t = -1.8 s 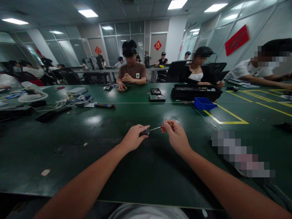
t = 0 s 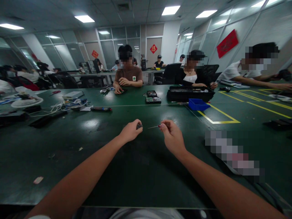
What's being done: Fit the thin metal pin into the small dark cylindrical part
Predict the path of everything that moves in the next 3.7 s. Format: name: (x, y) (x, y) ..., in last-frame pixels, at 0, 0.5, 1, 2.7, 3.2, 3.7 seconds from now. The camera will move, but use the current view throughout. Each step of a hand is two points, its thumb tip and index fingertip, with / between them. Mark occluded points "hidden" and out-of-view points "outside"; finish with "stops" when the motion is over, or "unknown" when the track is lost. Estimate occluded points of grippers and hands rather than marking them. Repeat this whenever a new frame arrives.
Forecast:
small dark cylindrical part: (139, 126) (92, 122) (51, 133) hidden (49, 136) (49, 136)
left hand: (142, 128)/(142, 127) (96, 116)/(95, 113) (54, 128)/(52, 128) unknown

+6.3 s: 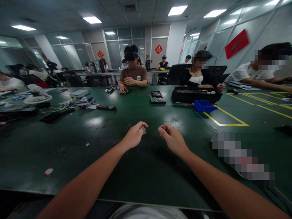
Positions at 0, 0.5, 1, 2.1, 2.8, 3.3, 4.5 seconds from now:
small round metal cap: hidden (139, 129) (145, 131) (145, 133) (146, 131) (147, 133) (149, 136)
left hand: (142, 130)/(148, 128) (141, 133)/(144, 127) (146, 136)/(148, 129) (146, 137)/(148, 130) (147, 136)/(149, 129) (147, 138)/(149, 131) (149, 137)/(148, 135)
right hand: (159, 128)/(158, 131) (164, 125)/(162, 125) (162, 126)/(160, 126) (160, 129)/(157, 126) (167, 122)/(165, 126) (164, 125)/(162, 127) (163, 126)/(161, 128)

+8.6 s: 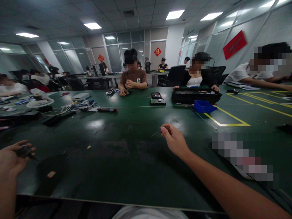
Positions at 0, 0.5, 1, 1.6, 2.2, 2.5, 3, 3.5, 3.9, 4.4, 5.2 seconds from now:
small dark cylindrical part: (24, 151) (37, 145) (49, 140) (134, 132) (143, 134) stops
thin metal pin tool with red handle: (160, 131) (160, 132) (159, 133) (158, 139) (160, 130) (160, 130) (160, 130) (159, 132) stops
right hand: (162, 128)/(160, 130) (162, 128)/(160, 130) (161, 128)/(159, 131) (157, 132)/(159, 137) (165, 126)/(162, 127) (165, 127)/(161, 127) (164, 125)/(164, 133) (161, 130)/(158, 133) (161, 130)/(158, 130) (162, 127)/(161, 128) (161, 128)/(159, 129)

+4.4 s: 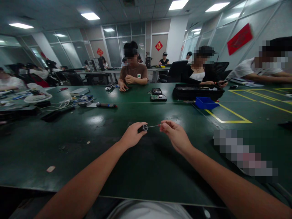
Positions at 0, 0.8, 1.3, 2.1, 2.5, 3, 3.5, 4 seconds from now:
thin metal pin tool with red handle: (159, 125) (158, 127) (158, 128) (158, 128) (161, 126) (166, 121) stops
small round metal cap: (145, 127) (146, 130) (146, 130) (146, 129) (148, 132) (157, 136) hidden hidden
left hand: (145, 132)/(148, 124) (145, 133)/(149, 126) (144, 132)/(149, 126) (145, 133)/(149, 126) (145, 133)/(148, 126) (145, 129)/(146, 123) (161, 140)/(159, 135) (149, 128)/(151, 127)
right hand: (162, 123)/(162, 124) (161, 124)/(159, 125) (161, 125)/(159, 125) (160, 126)/(158, 126) (165, 123)/(163, 124) (169, 121)/(168, 119) stops

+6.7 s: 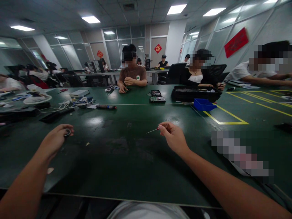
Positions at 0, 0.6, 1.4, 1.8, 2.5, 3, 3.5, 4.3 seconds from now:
small dark cylindrical part: (67, 132) (138, 127) (142, 131) stops
left hand: (71, 132)/(74, 128) (139, 126)/(143, 123) (146, 134)/(147, 127) stops

